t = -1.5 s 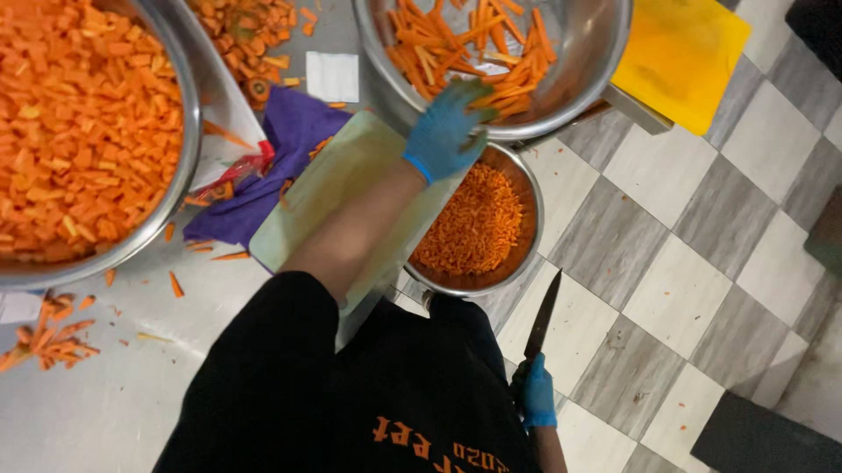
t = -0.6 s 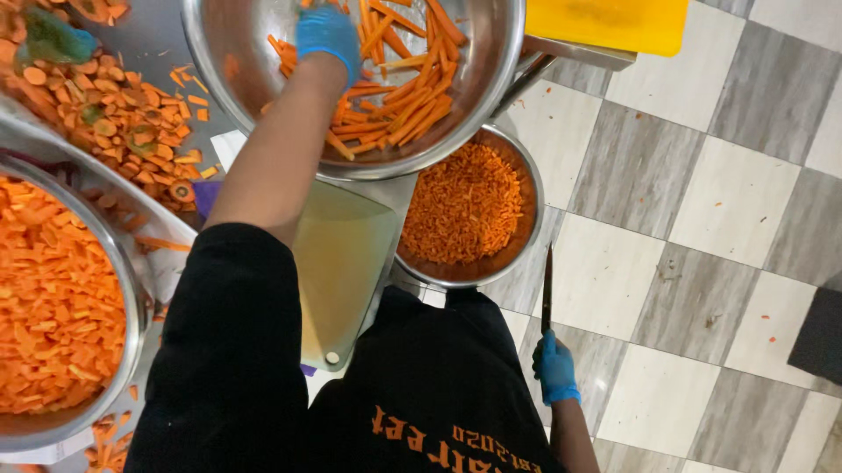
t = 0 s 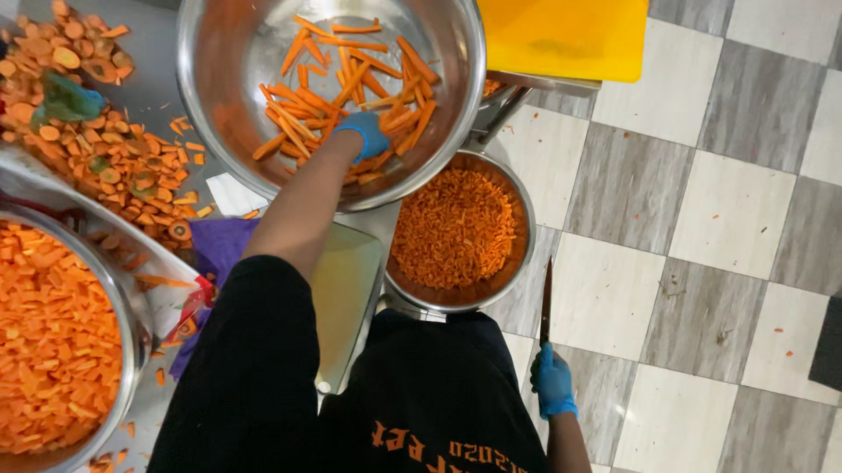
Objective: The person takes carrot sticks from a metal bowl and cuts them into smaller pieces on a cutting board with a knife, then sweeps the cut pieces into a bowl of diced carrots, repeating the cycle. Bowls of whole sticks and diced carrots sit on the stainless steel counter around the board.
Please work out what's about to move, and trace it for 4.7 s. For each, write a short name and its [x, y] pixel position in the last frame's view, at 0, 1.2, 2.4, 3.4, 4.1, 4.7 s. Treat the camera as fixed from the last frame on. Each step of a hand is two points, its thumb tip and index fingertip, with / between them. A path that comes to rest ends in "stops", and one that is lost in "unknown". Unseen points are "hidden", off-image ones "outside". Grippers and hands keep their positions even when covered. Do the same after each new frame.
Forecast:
kitchen knife: [545, 326] [404, 282] [373, 289] [400, 276] [397, 283] [389, 254]
bunch of carrot sticks: [353, 129] [231, 348] [232, 364] stops
left hand: [383, 141]/[373, 132] [329, 286]/[317, 279] [354, 274]/[343, 273] [356, 277]/[342, 268] [385, 290]/[352, 245] [277, 307]/[263, 308]
right hand: [546, 343]/[535, 360] [427, 301]/[433, 315] [396, 309]/[416, 310] [418, 286]/[433, 309] [409, 301]/[437, 300] [410, 263]/[429, 281]

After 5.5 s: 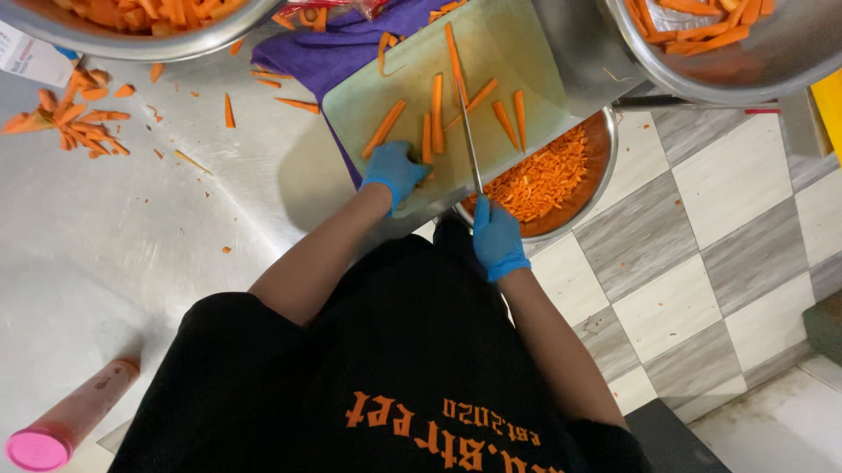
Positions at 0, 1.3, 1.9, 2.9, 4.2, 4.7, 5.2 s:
kitchen knife: [474, 160] [443, 131] [437, 161] [413, 171] [421, 209] [463, 172] [427, 179]
bunch of carrot sticks: [441, 116] [441, 116] [441, 116] [441, 116] [441, 116] [473, 115] [475, 116]
left hand: [426, 168]/[415, 164] [392, 146]/[378, 128] [361, 136]/[362, 130] [412, 176]/[399, 157] [448, 80]/[466, 74] [391, 126]/[374, 111] [405, 150]/[398, 147]
right hand: [481, 200]/[480, 207] [457, 169]/[453, 186] [458, 197]/[460, 206] [428, 210]/[439, 218] [444, 238]/[454, 246] [473, 213]/[472, 220] [446, 209]/[450, 218]

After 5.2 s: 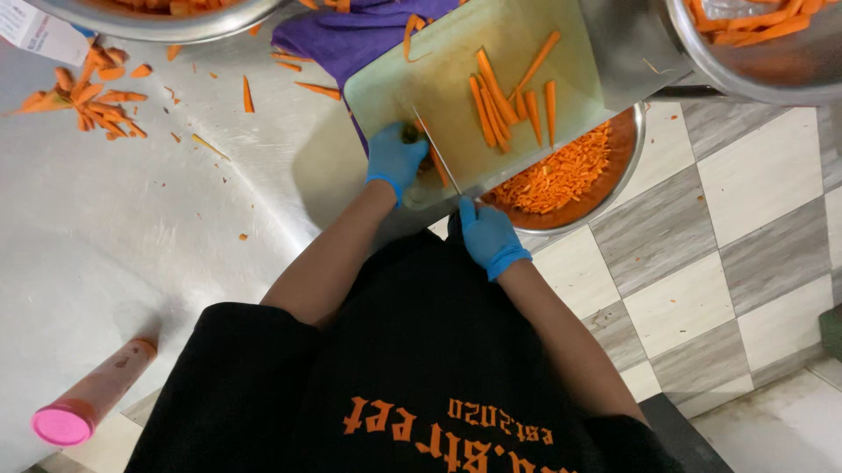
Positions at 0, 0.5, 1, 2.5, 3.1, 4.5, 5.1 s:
kitchen knife: [446, 168] [440, 172] [469, 152] [534, 176] [555, 129] [549, 192] [560, 199]
bunch of carrot sticks: [500, 102] [500, 102] [500, 102] [442, 47] [473, 93] [452, 75] [438, 63]
left hand: [425, 138]/[418, 134] [433, 156]/[437, 92] [444, 168]/[421, 150] [458, 60]/[435, 39] [507, 127]/[503, 56] [478, 80]/[442, 17] [514, 135]/[521, 113]
right hand: [465, 200]/[468, 209] [454, 202]/[461, 218] [489, 192]/[485, 221] [533, 212]/[525, 226] [555, 161]/[548, 174] [554, 227]/[549, 236] [558, 231]/[548, 243]

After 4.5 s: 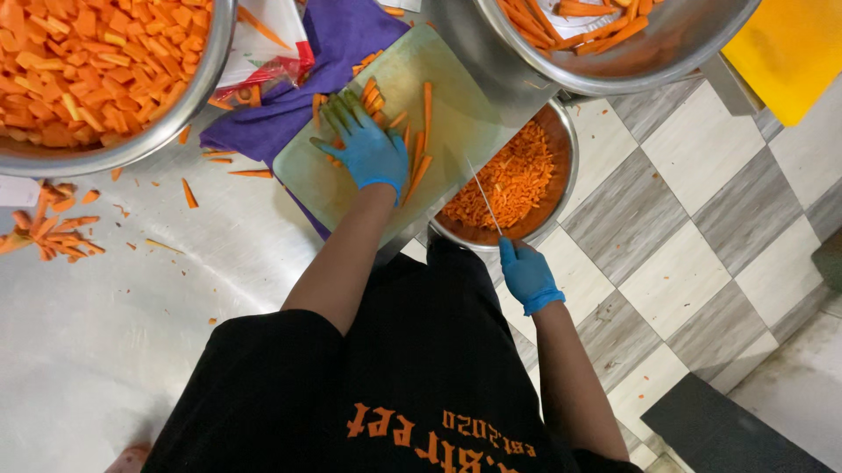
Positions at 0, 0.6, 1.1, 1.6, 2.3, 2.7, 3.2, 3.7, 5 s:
kitchen knife: [491, 210] [502, 214] [494, 203] [459, 169] [461, 172] [441, 166] [423, 165] [424, 173] [405, 195]
bunch of carrot sticks: [375, 131] [361, 124] [378, 139] [398, 166] [400, 165] [399, 169] [403, 171] [415, 174] [404, 171]
left hand: [397, 131]/[349, 88] [446, 169]/[447, 148] [416, 171]/[382, 97] [418, 198]/[390, 148] [427, 199]/[412, 170] [418, 200]/[395, 136] [416, 200]/[389, 146] [425, 200]/[401, 156] [383, 219]/[373, 147]
right hand: [503, 241]/[504, 249] [509, 243]/[504, 257] [502, 235]/[497, 249] [470, 196]/[469, 209] [465, 199]/[460, 212] [451, 203]/[452, 210] [443, 208]/[445, 219] [433, 196]/[443, 216] [423, 228]/[431, 240]

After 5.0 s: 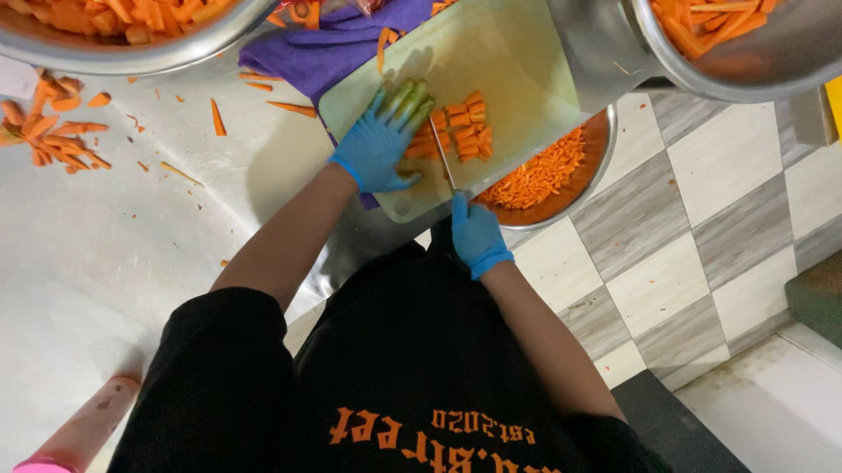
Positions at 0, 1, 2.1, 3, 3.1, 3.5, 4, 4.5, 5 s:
kitchen knife: [443, 158] [423, 161] [566, 303] [565, 321] [564, 317] [560, 309] [559, 301] stops
left hand: [420, 181]/[427, 98] [411, 180]/[410, 105] [547, 176]/[557, 101] outside unknown
right hand: [457, 197]/[459, 210] [432, 195]/[439, 209] [557, 319]/[528, 331] [555, 338]/[526, 344] [556, 334]/[528, 342] [552, 328]/[529, 338] [553, 319]/[529, 330] stops

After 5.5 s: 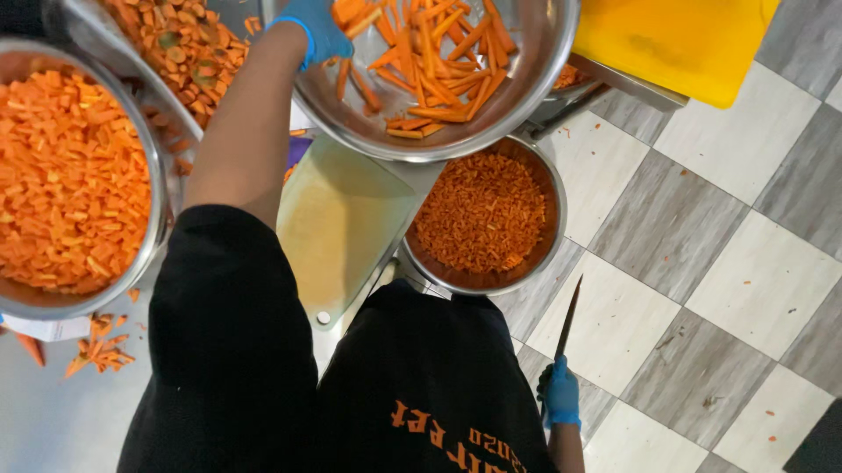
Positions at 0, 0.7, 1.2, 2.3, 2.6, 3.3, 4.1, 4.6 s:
kitchen knife: [566, 331] [448, 231] [417, 225] [433, 235] [435, 239] [378, 273] [352, 292] [348, 279]
bunch of carrot sticks: [345, 18] [367, 227] [354, 246] [360, 242] [366, 235] [344, 244] stops
single carrot stick: hidden hidden [314, 252] hidden hidden [314, 280] [323, 288] [328, 283]
left hand: [354, 61]/[337, 31] [372, 248]/[355, 221] [329, 282]/[299, 253] [356, 233]/[349, 220] [367, 245]/[359, 236] [319, 288]/[314, 286] [334, 306]/[304, 272] [340, 298]/[309, 264]
right hand: [563, 353]/[546, 371] [465, 266]/[472, 278] [429, 251]/[442, 259] [447, 264]/[450, 281] [449, 269]/[451, 289] [410, 303]/[420, 319] [371, 310]/[389, 313] [373, 290]/[390, 310]

